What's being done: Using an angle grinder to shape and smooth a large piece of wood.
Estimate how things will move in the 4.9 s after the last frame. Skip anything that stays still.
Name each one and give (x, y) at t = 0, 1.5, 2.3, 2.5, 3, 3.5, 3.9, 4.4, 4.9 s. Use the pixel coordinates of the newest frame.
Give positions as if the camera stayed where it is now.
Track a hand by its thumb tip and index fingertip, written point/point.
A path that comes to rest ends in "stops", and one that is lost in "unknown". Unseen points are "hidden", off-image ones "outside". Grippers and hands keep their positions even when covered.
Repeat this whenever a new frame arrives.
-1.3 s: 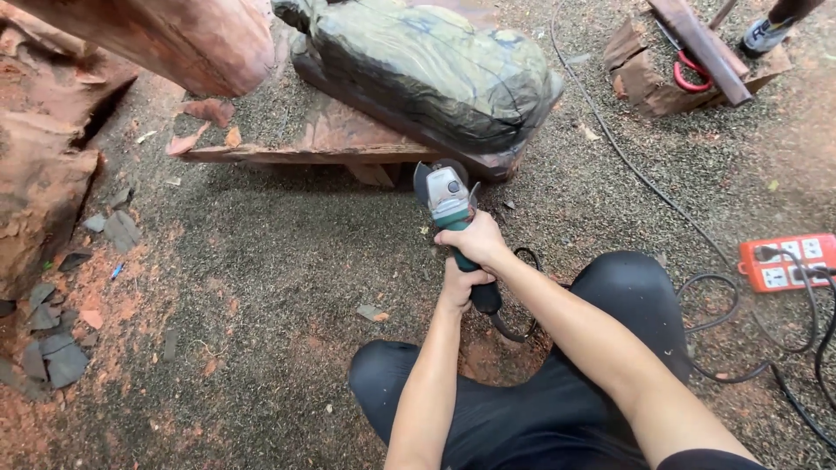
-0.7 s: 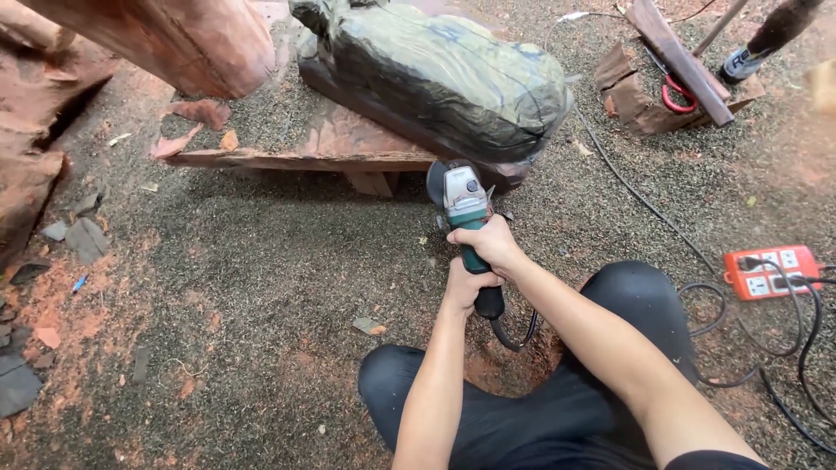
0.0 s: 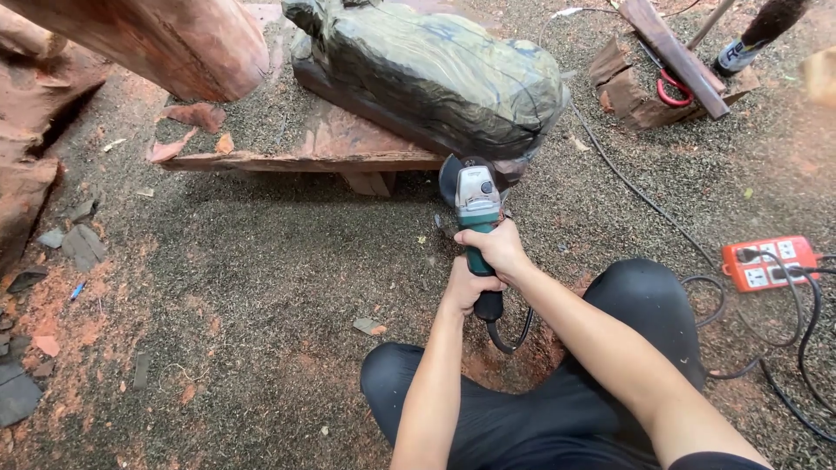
teal angle grinder: (478, 231) (502, 246) (552, 239) (627, 235) (735, 210) (701, 213) (609, 225) (499, 271) (455, 275)
greenish carved wood block: (434, 78) (434, 78) (434, 78) (434, 78) (437, 77) (412, 83) (398, 97) stops
left hand: (507, 291)/(498, 267) (524, 296)/(511, 278) (559, 296)/(532, 252) (564, 260)/(532, 209) (540, 166)/(469, 137) (480, 194)/(400, 151) (564, 316)/(529, 246) (543, 323)/(516, 285) (509, 322)/(490, 297)
right hand: (449, 238)/(466, 230) (479, 265)/(491, 243) (526, 259)/(532, 227) (621, 255)/(600, 210) (749, 222)/(720, 182) (706, 226)/(685, 186) (590, 251)/(587, 206) (473, 299)/(489, 268) (432, 296)/(445, 278)

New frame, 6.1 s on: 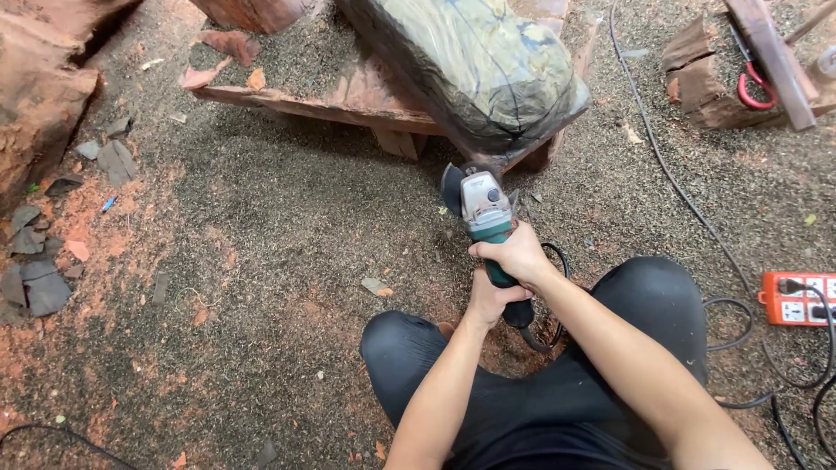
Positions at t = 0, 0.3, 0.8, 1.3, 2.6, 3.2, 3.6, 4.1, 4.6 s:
teal angle grinder: (494, 239) (483, 237) (472, 236) (450, 228) (457, 222) (467, 219) (475, 216) (479, 218) (469, 211)
left hand: (535, 299)/(523, 272) (531, 295)/(517, 267) (525, 294)/(510, 272) (494, 285)/(484, 263) (493, 282)/(483, 256) (507, 278)/(494, 253) (517, 273)/(500, 251) (519, 275)/(501, 251) (520, 276)/(505, 232)
right hand: (464, 254)/(481, 241) (454, 251)/(471, 239) (445, 252)/(463, 240) (417, 238)/(441, 234) (423, 234)/(443, 225) (436, 236)/(454, 220) (445, 235)/(462, 215) (450, 236)/(467, 217) (440, 228)/(459, 205)

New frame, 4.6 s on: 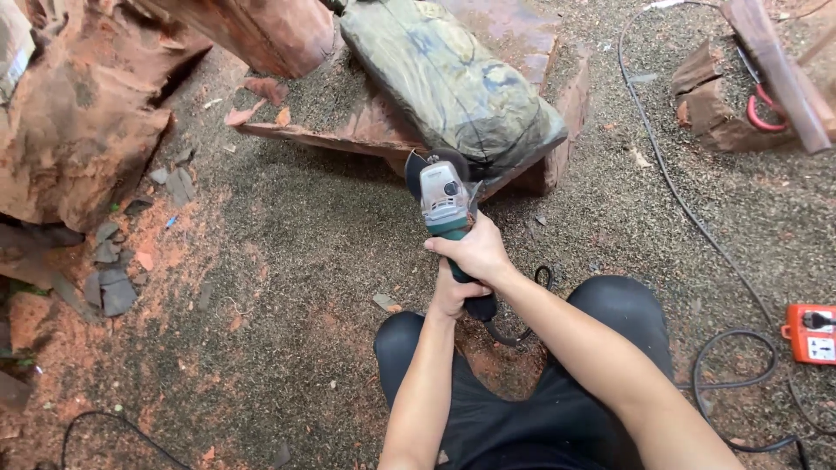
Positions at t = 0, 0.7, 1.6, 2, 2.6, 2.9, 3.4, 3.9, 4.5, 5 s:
teal angle grinder: (451, 232) (453, 230) (462, 229) (449, 228) (431, 212) (432, 203) (430, 200) (449, 216) (468, 236) (475, 236)
left hand: (498, 295)/(486, 252) (496, 294)/(487, 253) (504, 295)/(493, 261) (489, 292)/(480, 261) (459, 285)/(456, 249) (460, 280)/(459, 243) (458, 277)/(455, 243) (478, 287)/(472, 253) (503, 300)/(492, 271) (508, 299)/(496, 271)
right hand: (421, 248)/(444, 226) (419, 240)/(443, 220) (428, 245)/(447, 229) (416, 242)/(437, 226) (395, 226)/(422, 209) (395, 214)/(422, 197) (395, 215)/(420, 200) (407, 228)/(434, 215) (440, 253)/(457, 236) (447, 252)/(465, 236)

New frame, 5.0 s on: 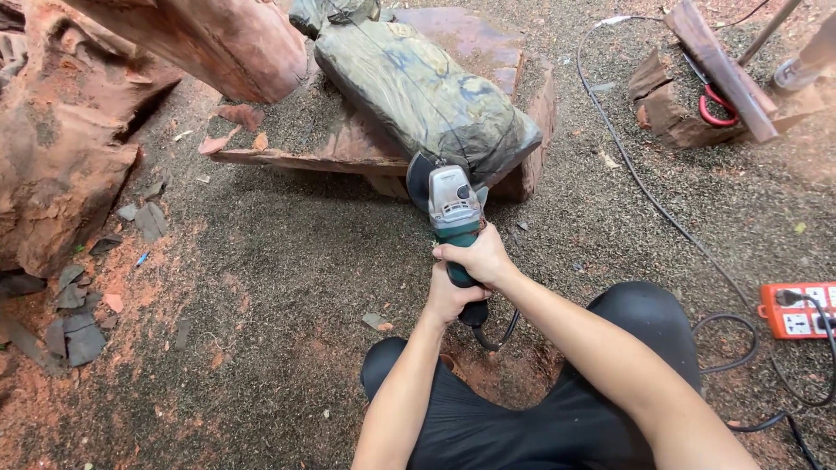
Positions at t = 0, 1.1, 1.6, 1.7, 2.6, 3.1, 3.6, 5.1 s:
teal angle grinder: (457, 238) (455, 239) (445, 245) (445, 242) (446, 233) (444, 262) (445, 250) (466, 251)
left hand: (495, 296)/(480, 271) (495, 292)/(476, 266) (489, 293)/(470, 267) (488, 293)/(472, 269) (486, 293)/(471, 268) (494, 310)/(473, 288) (489, 303)/(471, 283) (506, 299)/(492, 279)
right hand: (431, 254)/(447, 238) (426, 258)/(441, 240) (420, 264)/(433, 246) (421, 263)/(435, 243) (420, 253)/(433, 235) (416, 286)/(432, 261) (416, 271)/(431, 253) (437, 272)/(449, 250)

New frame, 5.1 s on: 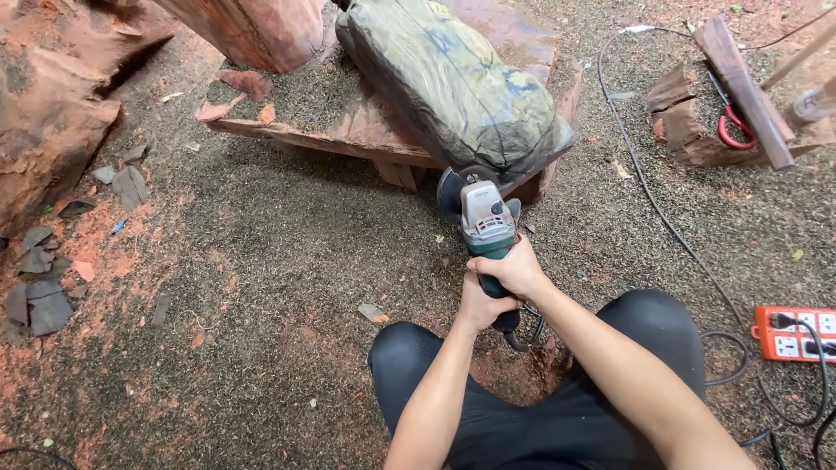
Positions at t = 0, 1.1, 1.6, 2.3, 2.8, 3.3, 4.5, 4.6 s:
teal angle grinder: (492, 249) (483, 246) (492, 253) (491, 256) (505, 280) (480, 274) (614, 256) (656, 253)
left hand: (528, 302)/(514, 280) (524, 299)/(510, 274) (531, 304)/(515, 277) (534, 302)/(516, 281) (533, 334)/(519, 310) (523, 331)/(511, 305) (525, 269)/(480, 231) (508, 225)/(454, 176)
right hand: (462, 268)/(475, 246) (459, 267)/(472, 247) (466, 270)/(477, 252) (469, 276)/(478, 249) (473, 300)/(486, 273) (456, 290)/(470, 275) (590, 277)/(593, 232) (647, 274)/(637, 222)

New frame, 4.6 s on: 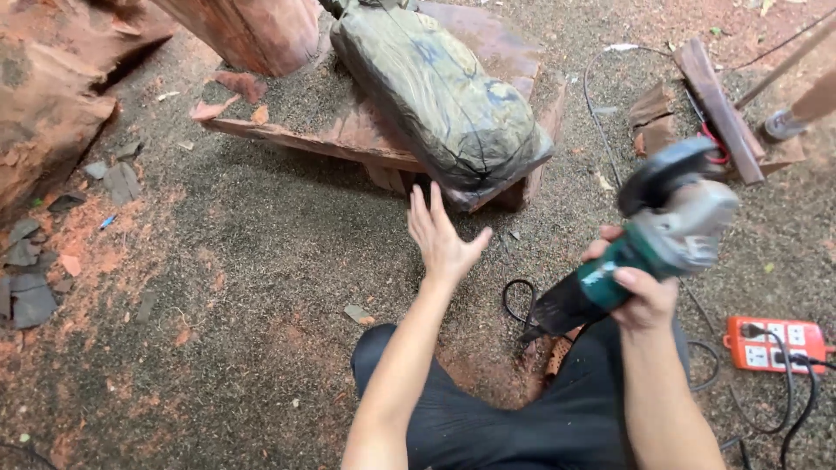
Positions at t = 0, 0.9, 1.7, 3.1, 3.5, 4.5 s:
teal angle grinder: (627, 258) (676, 261) (426, 301) (417, 276) (425, 276) (403, 266)
greenish carved wood block: (438, 94) (420, 77) (387, 108) stops
left hand: (489, 231)/(436, 183) (432, 199)/(359, 152) (480, 343)/(460, 311) (459, 327)/(446, 302) (469, 318)/(458, 300) (452, 310)/(435, 282)
right hand: (618, 278)/(610, 228) (679, 273)/(674, 232) (402, 323)/(416, 301) (391, 296)/(406, 279) (403, 294)/(415, 276) (379, 286)/(393, 268)

